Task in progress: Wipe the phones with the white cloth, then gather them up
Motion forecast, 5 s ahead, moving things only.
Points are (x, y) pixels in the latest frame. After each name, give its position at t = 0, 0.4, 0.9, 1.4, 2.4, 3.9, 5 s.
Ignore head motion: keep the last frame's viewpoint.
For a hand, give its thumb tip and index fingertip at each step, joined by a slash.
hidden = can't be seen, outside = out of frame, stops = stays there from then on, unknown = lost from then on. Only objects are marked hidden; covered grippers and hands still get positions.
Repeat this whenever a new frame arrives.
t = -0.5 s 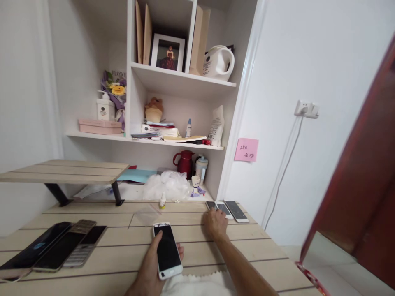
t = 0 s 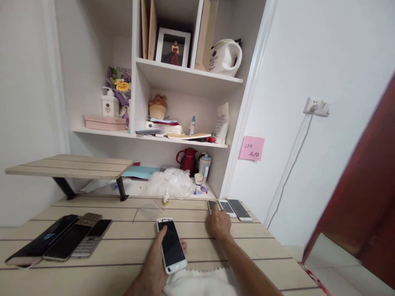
large white smartphone: (172, 245) (168, 249) (169, 251) (170, 250) (171, 258) (156, 274) outside
white keypad phone: (214, 208) (171, 246) (171, 243) (173, 240) (171, 240) (140, 273) hidden
small white smartphone: (226, 208) (226, 208) (227, 208) (214, 215) (174, 244) (163, 249) outside
gold-backed smartphone: (239, 210) (239, 210) (239, 210) (239, 210) (239, 210) (171, 250) outside
left hand: (170, 228)/(175, 233) (168, 227)/(174, 230) (175, 236)/(177, 237) (177, 235)/(178, 236) (176, 234)/(175, 237) (169, 234)/(172, 237) outside

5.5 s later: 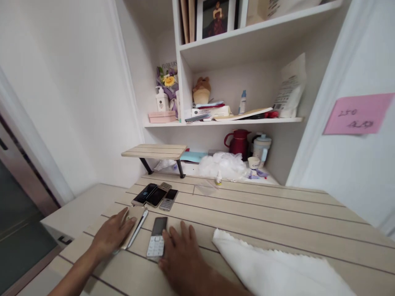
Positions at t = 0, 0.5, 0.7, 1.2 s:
white keypad phone: (157, 237) (155, 226) (153, 227) (150, 226)
gold-backed smartphone: (125, 226) (135, 224) (136, 225) (131, 229)
left hand: (133, 218)/(128, 211) (150, 242)/(146, 222) (149, 242)/(145, 222) (197, 237)/(195, 217)
right hand: (158, 264)/(162, 233) (196, 258)/(196, 235) (246, 261)/(233, 241) (251, 235)/(248, 239)

